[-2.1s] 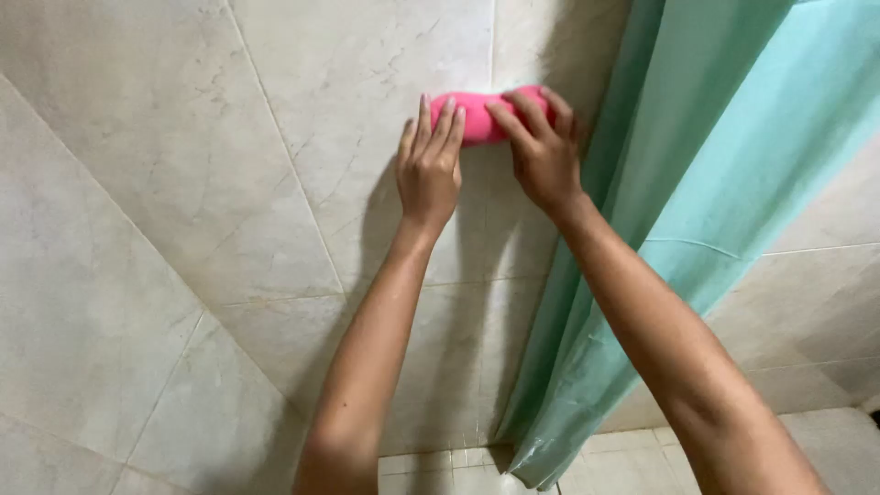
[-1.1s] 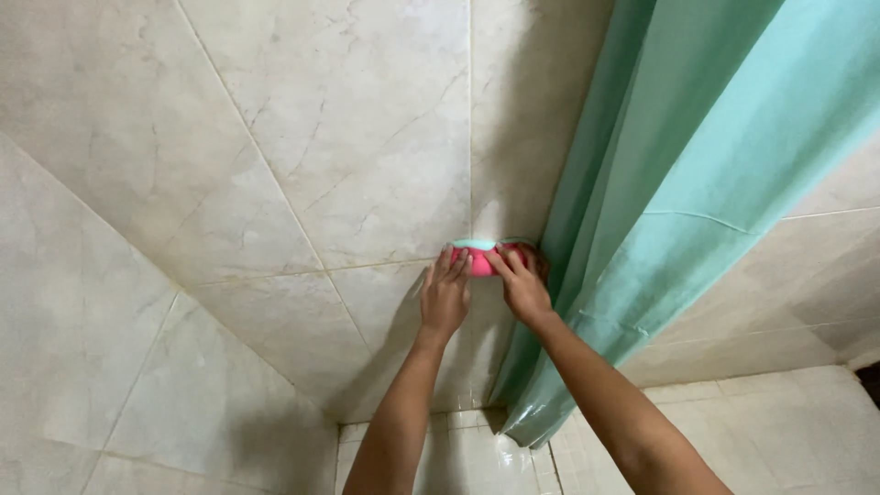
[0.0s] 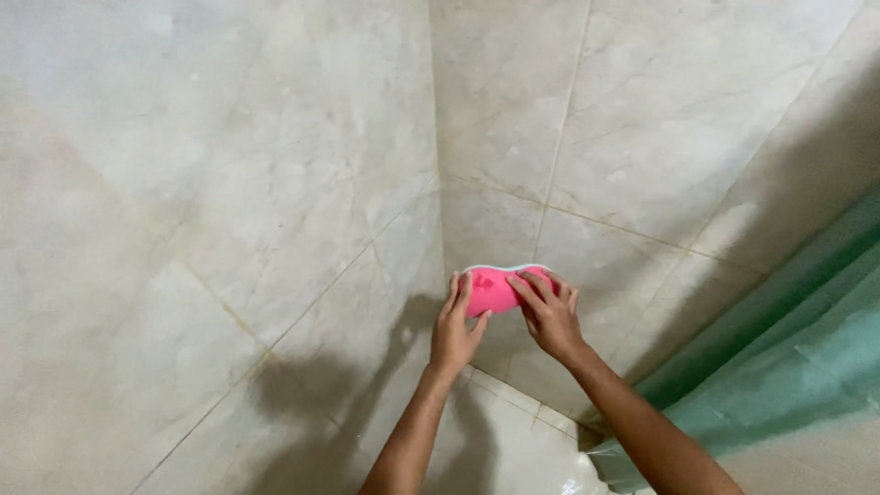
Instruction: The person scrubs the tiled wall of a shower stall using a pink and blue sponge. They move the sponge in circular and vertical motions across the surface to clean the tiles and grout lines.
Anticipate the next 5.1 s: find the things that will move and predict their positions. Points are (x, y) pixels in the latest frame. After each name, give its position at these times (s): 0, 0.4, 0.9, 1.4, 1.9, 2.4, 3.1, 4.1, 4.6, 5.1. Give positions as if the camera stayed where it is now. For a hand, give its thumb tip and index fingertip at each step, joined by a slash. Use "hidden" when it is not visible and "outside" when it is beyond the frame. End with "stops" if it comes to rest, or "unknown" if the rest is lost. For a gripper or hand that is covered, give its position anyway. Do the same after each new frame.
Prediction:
pink and blue sponge: (506, 289) (436, 284) (439, 241) (479, 172) (431, 106) outside outside (410, 1) (406, 30) (424, 113)
left hand: (489, 311)/(466, 271) (413, 315)/(378, 276) (434, 291)/(386, 236) (467, 216)/(463, 159) (418, 146)/(413, 98) (390, 14)/outside outside (390, 34)/outside (391, 54)/(397, 16) (412, 139)/(417, 109)
right hand: (524, 303)/(510, 279) (463, 300)/(447, 273) (463, 256)/(449, 229) (494, 188)/(487, 158) (437, 139)/(430, 89) (420, 25)/outside (407, 0)/outside (417, 32)/outside (409, 59)/(404, 19) (428, 132)/(420, 106)

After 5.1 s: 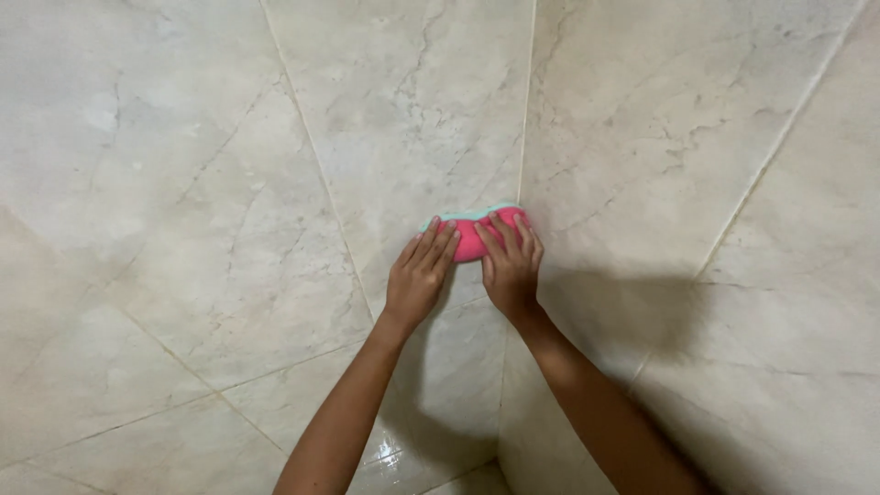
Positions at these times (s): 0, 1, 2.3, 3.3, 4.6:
pink and blue sponge: (476, 234) (398, 218) (398, 157) (444, 230) (475, 305)
left hand: (442, 259)/(456, 230) (357, 246)/(363, 214) (360, 182)/(362, 147) (404, 258)/(413, 225) (447, 326)/(457, 306)
right hand: (484, 253)/(478, 223) (414, 236)/(397, 207) (422, 178)/(398, 146) (459, 244)/(445, 221) (485, 319)/(477, 298)

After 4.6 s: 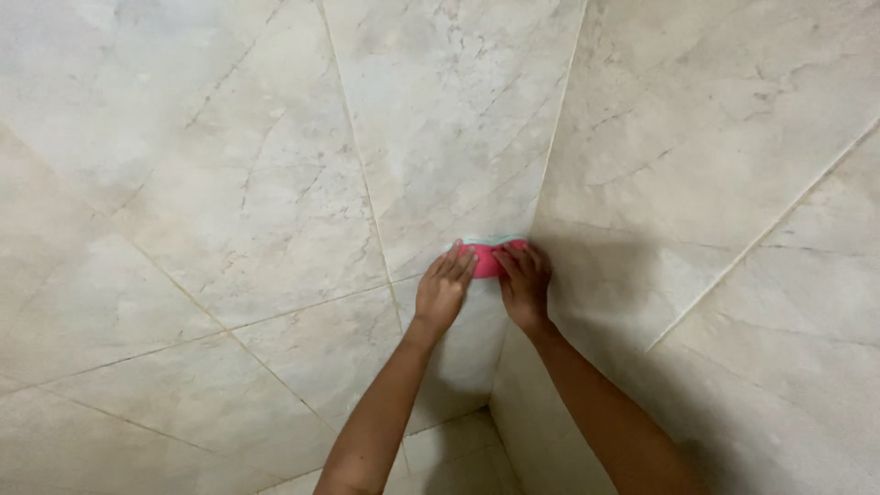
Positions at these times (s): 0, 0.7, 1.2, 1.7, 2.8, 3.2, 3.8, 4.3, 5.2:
pink and blue sponge: (492, 257) (428, 59) (434, 269) (447, 199) (494, 253) (492, 185) (354, 43) (298, 90) (120, 146)
left hand: (462, 277)/(474, 257) (369, 90)/(388, 40) (402, 301)/(408, 272) (406, 230)/(415, 195) (457, 278)/(472, 253) (454, 215)/(465, 181) (289, 84)/(302, 29) (231, 131)/(233, 90) (55, 182)/(19, 137)
right hand: (501, 271)/(495, 250) (447, 97)/(438, 39) (442, 280)/(428, 266) (464, 208)/(451, 185) (501, 265)/(496, 249) (509, 198)/(504, 171) (390, 85)/(368, 17) (334, 118)/(297, 79) (175, 177)/(114, 135)

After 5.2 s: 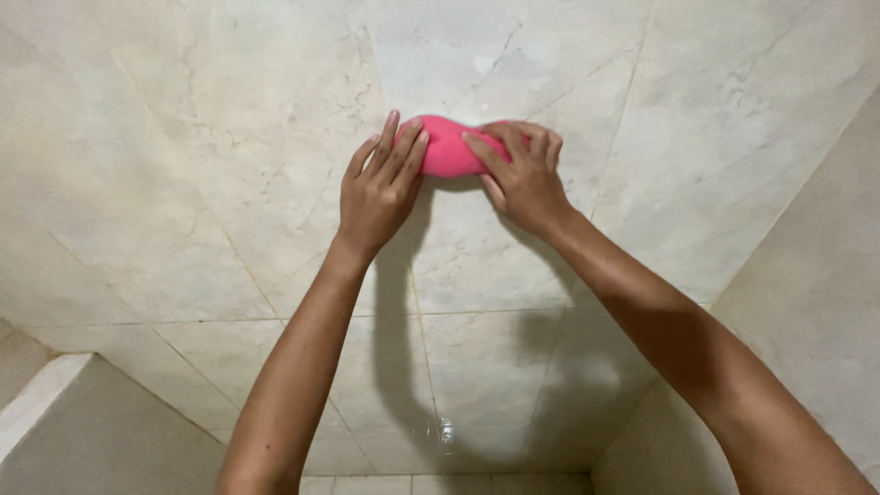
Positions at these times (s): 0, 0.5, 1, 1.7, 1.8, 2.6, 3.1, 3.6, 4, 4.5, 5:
pink and blue sponge: (465, 147) (443, 137) (445, 272) (449, 154) (450, 159) (465, 316) (469, 233) (497, 142) (502, 221) (554, 83) (561, 191)
left hand: (415, 166)/(423, 132) (403, 169)/(405, 128) (421, 296)/(417, 267) (412, 180)/(410, 139) (412, 181)/(411, 141) (429, 333)/(438, 311) (435, 248)/(438, 222) (455, 166)/(461, 126) (473, 243)/(469, 213) (511, 107)/(521, 62) (532, 214)/(544, 181)
right hand: (479, 175)/(465, 138) (458, 159)/(441, 121) (445, 298)/(437, 265) (467, 174)/(451, 146) (471, 179)/(453, 150) (479, 328)/(460, 314) (490, 246)/(474, 225) (519, 161)/(505, 131) (513, 242)/(501, 212) (584, 109)/(567, 70) (579, 213)/(570, 180)

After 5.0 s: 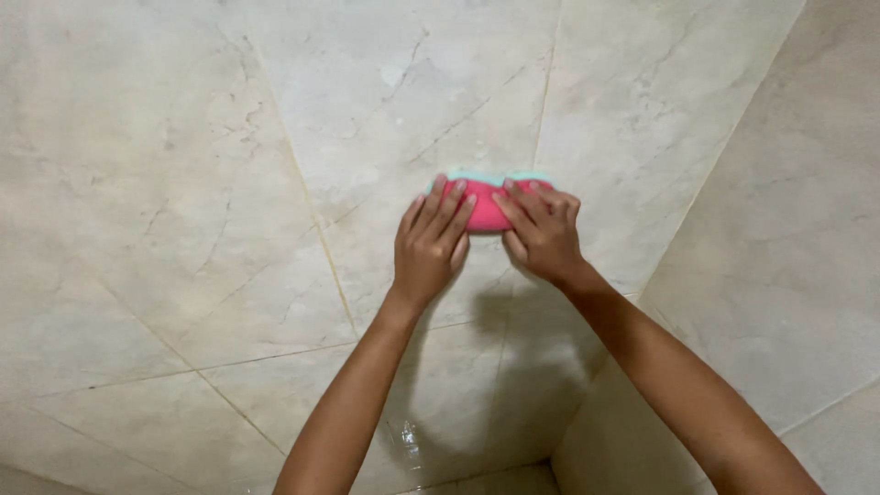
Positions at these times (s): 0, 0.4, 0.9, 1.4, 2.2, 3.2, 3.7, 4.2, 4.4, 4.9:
pink and blue sponge: (491, 203) (525, 222) (660, 36) (663, 153) (588, 132) (521, 219) (511, 228) (501, 307) (502, 282) (485, 273)
left hand: (464, 230)/(472, 195) (496, 246)/(505, 220) (603, 69)/(635, 21) (630, 182)/(654, 144) (536, 167)/(566, 125) (484, 251)/(496, 220) (477, 260)/(483, 228) (476, 333)/(477, 310) (475, 307)/(481, 277) (454, 295)/(459, 272)
right hand: (512, 223)/(499, 192) (541, 243)/(525, 223) (676, 64)/(672, 11) (671, 179)/(676, 141) (597, 166)/(604, 123) (545, 237)/(527, 214) (526, 243)/(516, 217) (518, 320)/(502, 302) (521, 293)/(504, 275) (503, 286)/(488, 266)

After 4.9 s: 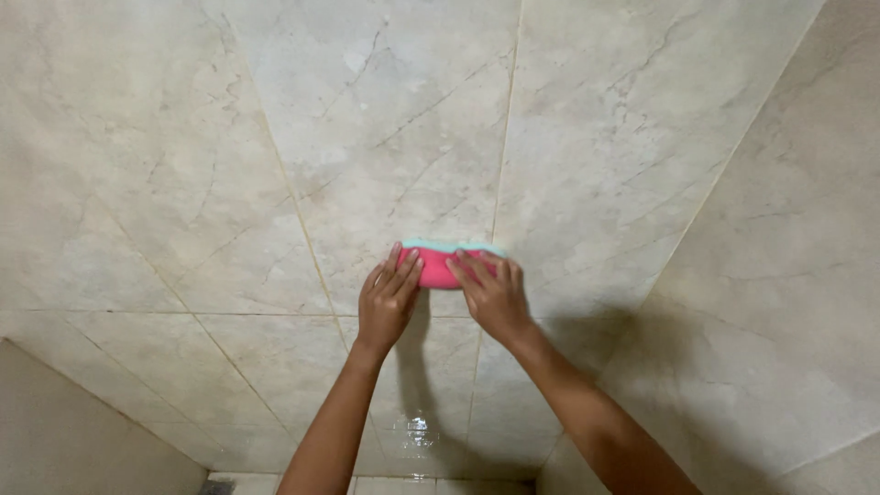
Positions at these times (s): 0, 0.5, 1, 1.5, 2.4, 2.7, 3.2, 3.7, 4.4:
pink and blue sponge: (450, 265) (425, 272) (375, 242) (365, 269) (356, 311) (344, 277) (341, 230) (393, 309) (434, 163)
left hand: (416, 281)/(422, 259) (387, 286)/(396, 264) (341, 265)/(342, 241) (338, 286)/(338, 261) (323, 328)/(333, 309) (308, 285)/(320, 260) (305, 247)/(311, 220) (360, 328)/(369, 307) (398, 184)/(402, 145)
right hand: (469, 282)/(452, 258) (450, 286)/(429, 266) (400, 260)/(376, 236) (386, 286)/(368, 264) (368, 324)/(351, 308) (364, 287)/(350, 266) (368, 251)/(348, 223) (405, 325)/(389, 303) (465, 191)/(452, 156)

